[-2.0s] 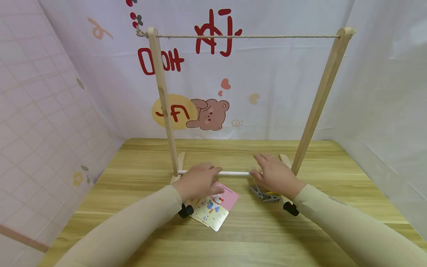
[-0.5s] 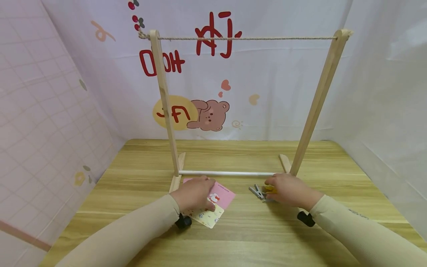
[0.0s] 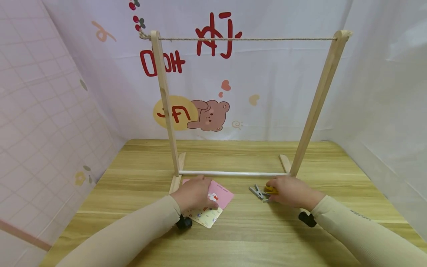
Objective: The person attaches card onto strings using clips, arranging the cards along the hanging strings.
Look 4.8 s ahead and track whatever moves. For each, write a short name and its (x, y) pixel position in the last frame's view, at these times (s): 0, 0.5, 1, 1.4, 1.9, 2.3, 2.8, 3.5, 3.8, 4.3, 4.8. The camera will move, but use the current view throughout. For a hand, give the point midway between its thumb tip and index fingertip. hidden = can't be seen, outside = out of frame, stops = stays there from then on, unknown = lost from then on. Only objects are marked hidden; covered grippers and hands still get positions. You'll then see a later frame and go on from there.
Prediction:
pink and yellow bunny card: (213, 202) (211, 200) (210, 200) (209, 200) (208, 198) (207, 196) (207, 195) (208, 192) (210, 188) (213, 184) (213, 168)
yellow clip: (271, 190) (272, 190) (274, 191) (274, 190) (274, 192) (274, 189) (273, 185) (269, 179) (265, 177) (261, 173) (256, 167)
left hand: (215, 199) (212, 198) (210, 200) (209, 195) (209, 189) (209, 184) (208, 184) (210, 177) (210, 174) (212, 171) (212, 165)
right hand: (269, 196) (274, 194) (274, 195) (276, 196) (278, 197) (275, 188) (272, 187) (268, 181) (265, 179) (261, 176) (259, 170)

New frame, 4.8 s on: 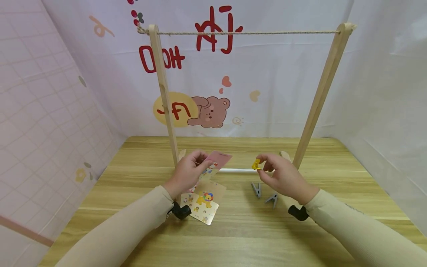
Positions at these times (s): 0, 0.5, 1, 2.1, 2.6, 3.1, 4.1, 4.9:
pink and yellow bunny card: (213, 165) (215, 155) (215, 149) (218, 140) (216, 133) (216, 125) (210, 108) (204, 83)
yellow clip: (257, 165) (251, 157) (248, 153) (241, 140) (237, 133) (235, 124) (226, 90) (211, 46)
left hand: (212, 162) (212, 155) (212, 150) (211, 142) (210, 135) (210, 125) (203, 102) (195, 75)
right hand: (259, 167) (255, 159) (252, 155) (246, 143) (243, 136) (242, 126) (234, 93) (218, 46)

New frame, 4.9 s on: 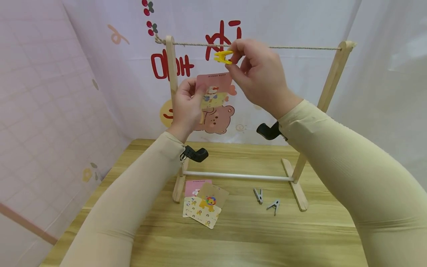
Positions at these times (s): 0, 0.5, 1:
pink and yellow bunny card: (213, 90) (212, 78) (210, 72)
yellow clip: (223, 57) (219, 49) (216, 44)
left hand: (206, 83) (204, 70) (204, 63)
right hand: (231, 57) (225, 49) (220, 43)

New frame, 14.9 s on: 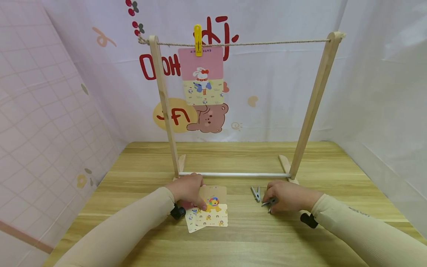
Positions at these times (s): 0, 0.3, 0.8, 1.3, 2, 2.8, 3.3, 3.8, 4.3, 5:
tan and yellow lion card: (213, 206) (214, 205) (213, 202) (213, 205) (214, 205) (214, 206) (215, 205) (215, 199) (220, 187) (222, 175)
grey clip: (270, 204) (270, 203) (271, 203) (270, 203) (270, 203) (269, 203) (269, 204) (270, 201) (270, 201) (267, 186)
left hand: (205, 201) (205, 199) (208, 193) (207, 198) (207, 199) (205, 200) (206, 196) (210, 185) (209, 178) (212, 171)
right hand: (267, 210) (267, 210) (267, 211) (267, 211) (267, 210) (267, 211) (266, 210) (266, 208) (267, 208) (262, 188)

